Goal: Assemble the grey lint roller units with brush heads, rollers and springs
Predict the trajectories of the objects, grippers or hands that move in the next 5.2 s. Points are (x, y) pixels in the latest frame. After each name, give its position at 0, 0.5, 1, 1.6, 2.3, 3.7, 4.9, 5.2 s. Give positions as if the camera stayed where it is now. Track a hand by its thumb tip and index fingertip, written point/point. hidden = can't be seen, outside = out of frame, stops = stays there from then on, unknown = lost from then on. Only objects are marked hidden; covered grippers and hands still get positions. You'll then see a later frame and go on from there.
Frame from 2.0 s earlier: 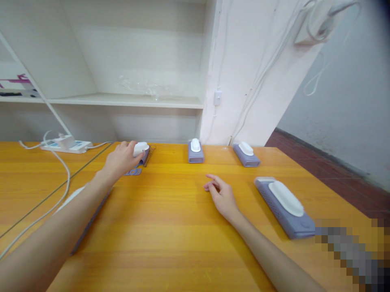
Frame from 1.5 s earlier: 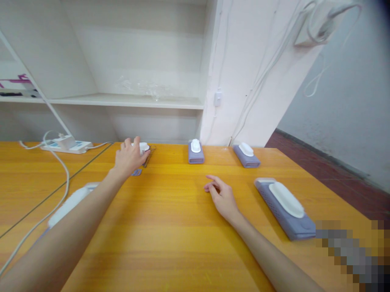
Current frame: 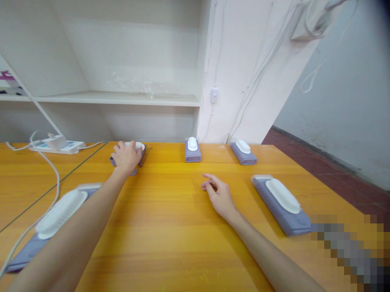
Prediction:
white oval brush head: (138, 146) (137, 146) (156, 149) (206, 175) (225, 174) stops
grey lint roller housing: (141, 155) (141, 155) (141, 155) (141, 155) (141, 155) (141, 155) (133, 152) (133, 153)
white roller head insert: hidden hidden hidden hidden (206, 187) (208, 181) stops
left hand: (141, 147)/(134, 147) (141, 146)/(131, 146) (162, 152)/(155, 149) (211, 183)/(206, 177) (209, 205)/(208, 168) (139, 159)/(129, 151) (139, 157)/(125, 154) (138, 158)/(131, 154)
right hand: (207, 183)/(203, 176) (207, 183)/(202, 176) (211, 180)/(210, 170) (217, 180)/(223, 164) (208, 181)/(206, 174) stops

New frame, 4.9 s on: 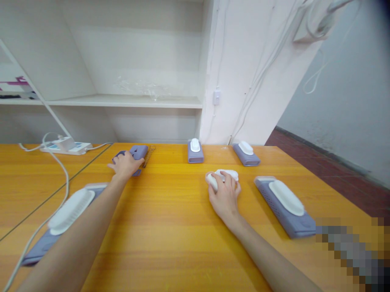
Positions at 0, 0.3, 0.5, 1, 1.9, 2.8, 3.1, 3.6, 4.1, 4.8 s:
grey lint roller housing: (139, 153) (138, 154) (138, 153) (140, 153) (153, 147) (188, 179) stops
left hand: (143, 158)/(129, 155) (142, 159)/(135, 155) (142, 159)/(136, 157) (144, 156)/(137, 149) (159, 153)/(153, 142) (177, 191)/(188, 178) (197, 193)/(192, 179) (197, 192)/(193, 180) (195, 191)/(192, 179) (195, 190)/(192, 179)

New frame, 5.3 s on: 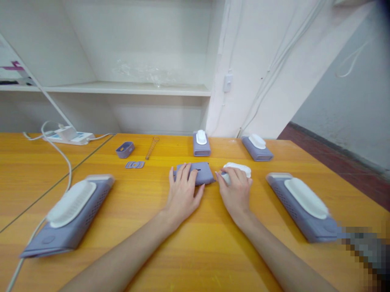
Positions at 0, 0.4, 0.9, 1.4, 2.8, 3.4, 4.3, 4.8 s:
white roller head insert: (226, 178) (224, 182) (215, 182) (218, 177) (221, 173) (219, 174) (215, 173) (214, 175)
left hand: (202, 184)/(199, 173) (202, 185)/(198, 174) (201, 185)/(196, 174) (202, 184)/(196, 174) (207, 188)/(194, 170) (205, 190)/(195, 168) (204, 189)/(196, 165) (201, 186)/(195, 164)
right hand: (220, 174)/(221, 171) (215, 184)/(212, 175) (208, 189)/(202, 177) (212, 181)/(207, 169) (218, 174)/(224, 161) (220, 170)/(220, 163) (211, 176)/(214, 162) (201, 187)/(211, 164)

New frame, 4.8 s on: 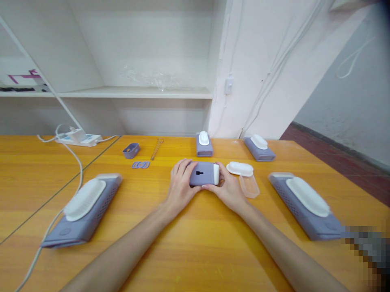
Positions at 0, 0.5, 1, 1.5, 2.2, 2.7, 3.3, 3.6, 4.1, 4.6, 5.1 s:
white roller head insert: (216, 174) (216, 173) (216, 173) (217, 173) (213, 166) (212, 164) (214, 171) stops
left hand: (204, 184)/(198, 164) (204, 184)/(199, 164) (204, 184)/(199, 164) (204, 184)/(199, 164) (204, 180)/(194, 160) (204, 180)/(193, 160) (206, 184)/(199, 168) (205, 183)/(201, 172) stops

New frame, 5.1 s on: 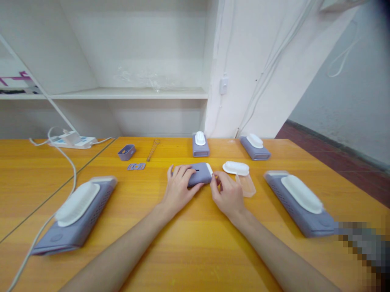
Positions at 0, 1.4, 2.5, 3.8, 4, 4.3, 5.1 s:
white oval brush head: (236, 168) (236, 168) (231, 168) (228, 166) (231, 166) (234, 168) (234, 168)
white roller head insert: (210, 170) (210, 170) (210, 170) (210, 171) (210, 171) (210, 171) (218, 176)
clear plastic cap: (247, 186) hidden hidden (224, 181) (224, 177) (219, 170) (222, 177)
left hand: (201, 184)/(198, 173) (201, 183)/(198, 173) (201, 184)/(197, 173) (202, 184)/(190, 164) (203, 186)/(187, 162) (202, 185)/(189, 164) (207, 192)/(196, 166)
right hand: (214, 179)/(212, 177) (232, 165)/(233, 162) (231, 171)/(236, 165) (225, 171)/(231, 167) (227, 165)/(234, 158) (225, 167)/(229, 167) (219, 168)/(218, 166)

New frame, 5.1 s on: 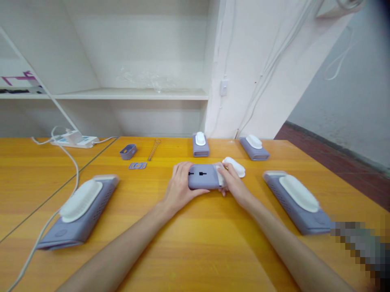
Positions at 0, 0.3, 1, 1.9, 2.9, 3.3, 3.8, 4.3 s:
white oval brush head: (234, 167) (234, 167) (234, 167) (232, 165) (215, 164) (203, 173) (202, 173) (199, 170)
grey lint roller housing: (201, 177) (200, 176) (201, 178) (202, 178) (205, 179) (203, 184) (203, 184) (202, 180)
right hand: (219, 168)/(218, 165) (219, 167)/(216, 165) (215, 173)/(216, 167) (231, 166)/(232, 161) (219, 172)/(217, 163) (210, 180)/(207, 169) (207, 178)/(204, 166) (207, 179)/(212, 163)

